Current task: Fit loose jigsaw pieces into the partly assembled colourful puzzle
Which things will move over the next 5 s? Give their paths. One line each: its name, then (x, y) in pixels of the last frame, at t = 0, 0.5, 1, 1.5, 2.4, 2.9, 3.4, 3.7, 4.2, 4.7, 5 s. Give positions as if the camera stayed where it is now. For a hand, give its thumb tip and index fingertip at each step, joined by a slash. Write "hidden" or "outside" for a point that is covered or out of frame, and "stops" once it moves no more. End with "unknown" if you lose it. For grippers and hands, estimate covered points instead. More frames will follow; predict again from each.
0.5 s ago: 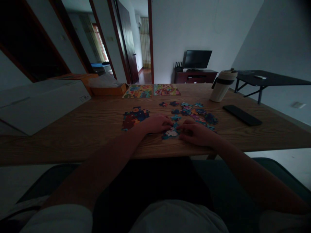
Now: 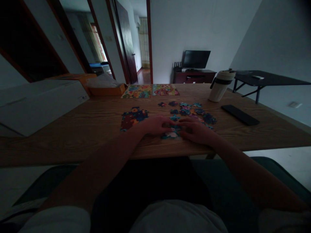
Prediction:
dark blue patterned jigsaw piece: (175, 128) (187, 131) (200, 126) (175, 115) (161, 113) (158, 115) (160, 119) stops
jigsaw section with white figure: (170, 135) (170, 135) (170, 135) (170, 135) (170, 135) (170, 135) (170, 135) (170, 135) (170, 135) (166, 131) (172, 128)
turquoise jigsaw piece: hidden hidden hidden hidden (191, 103) (171, 118) (166, 118) stops
left hand: (172, 132)/(176, 127) (172, 135)/(174, 127) (171, 133)/(170, 126) (172, 122)/(173, 113) (163, 114)/(162, 108) (160, 116)/(161, 111) (161, 120)/(162, 118) (162, 122)/(164, 120) stops
right hand: (180, 133)/(174, 127) (194, 135)/(191, 130) (203, 132)/(203, 128) (180, 125)/(180, 118) (189, 103)/(190, 103) (172, 113)/(168, 113) (168, 114)/(164, 114) (167, 115)/(164, 116) (172, 112)/(172, 111) (171, 134)/(167, 128) (177, 131)/(172, 126)

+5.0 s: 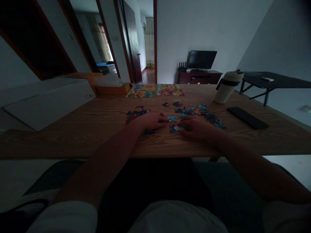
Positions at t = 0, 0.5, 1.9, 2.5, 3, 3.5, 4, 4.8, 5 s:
left hand: (167, 125)/(169, 121) (166, 124)/(169, 118) (169, 124)/(168, 119) (170, 124)/(167, 124) (169, 125)/(170, 124) (170, 126)/(172, 125) (171, 128)/(172, 124) (172, 131)/(175, 126) (172, 131)/(175, 126)
right hand: (181, 132)/(176, 127) (177, 129)/(174, 125) (175, 127)/(172, 128) (176, 128)/(173, 127) (178, 133)/(176, 127) (177, 133)/(175, 126) (177, 133)/(172, 127) (184, 132)/(178, 121) (184, 133)/(179, 121)

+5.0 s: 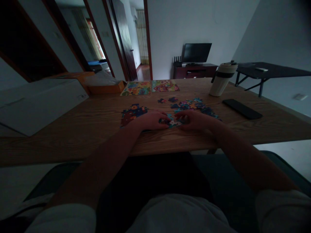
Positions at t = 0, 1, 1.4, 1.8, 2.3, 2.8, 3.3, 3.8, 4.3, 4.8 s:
left hand: (168, 127)/(171, 122) (170, 128)/(171, 119) (169, 128)/(170, 122) (167, 131)/(168, 122) (167, 133)/(169, 124) (169, 133)/(171, 124) (169, 130)/(171, 121) (166, 123)/(166, 119) (165, 125)/(168, 121) (166, 124)/(167, 122)
right hand: (181, 128)/(175, 117) (179, 128)/(174, 122) (178, 128)/(172, 125) (176, 130)/(170, 126) (179, 130)/(172, 124) (179, 131)/(175, 126) (179, 130)/(174, 129) (175, 131)/(171, 123) (174, 129)/(169, 122) (171, 127)/(169, 122)

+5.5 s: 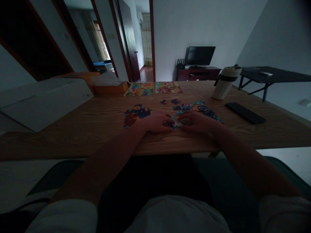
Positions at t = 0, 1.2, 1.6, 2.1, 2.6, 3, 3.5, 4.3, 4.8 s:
dark blue patterned jigsaw piece: (168, 123) (163, 119) (161, 120) (155, 120) (149, 121) stops
jigsaw section with white figure: (179, 124) (175, 124) (173, 125) (166, 126) (161, 126) (158, 126) stops
turquoise jigsaw piece: (174, 118) (170, 117) (169, 118) (162, 118) (160, 118) (158, 119) (155, 119) stops
left hand: (172, 131)/(175, 124) (146, 115)/(146, 113) (145, 114)/(146, 112) (146, 114)/(147, 113) (146, 115)/(147, 114) (146, 115)/(147, 114) (146, 116)/(147, 114) (150, 126)/(153, 121) (147, 125)/(151, 119)
right hand: (182, 128)/(177, 122) (167, 125)/(162, 118) (165, 123)/(158, 117) (159, 123)/(155, 117) (156, 124)/(152, 119) (154, 125)/(147, 121) (155, 127)/(149, 120) (165, 130)/(160, 128) (163, 131)/(157, 131)

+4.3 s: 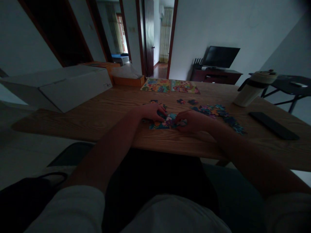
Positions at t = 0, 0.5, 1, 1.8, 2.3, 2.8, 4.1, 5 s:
left hand: (164, 122)/(167, 118) (161, 121)/(165, 116) (162, 121)/(164, 117) (159, 118)/(158, 116) (159, 118)/(159, 116) (170, 119)/(171, 110) (172, 120)/(172, 111) (173, 120)/(174, 112)
right hand: (180, 129)/(174, 126) (177, 129)/(171, 128) (172, 128)/(167, 122) (174, 120)/(170, 114) (175, 127)/(170, 119) (181, 126)/(175, 115) (179, 128)/(176, 122) (216, 99)/(214, 100)

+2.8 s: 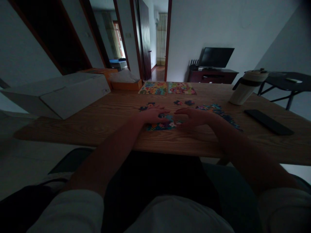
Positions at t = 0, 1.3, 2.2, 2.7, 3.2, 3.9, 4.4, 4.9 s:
left hand: (168, 121)/(169, 112) (170, 122)/(170, 113) (171, 122)/(171, 113) (153, 107)/(151, 103) unknown
right hand: (179, 127)/(173, 117) (177, 129)/(174, 123) (211, 99)/(209, 100) (223, 104)/(222, 106) (213, 115)/(214, 114) (214, 114)/(215, 113) (215, 112)/(214, 111) (205, 107)/(205, 109)

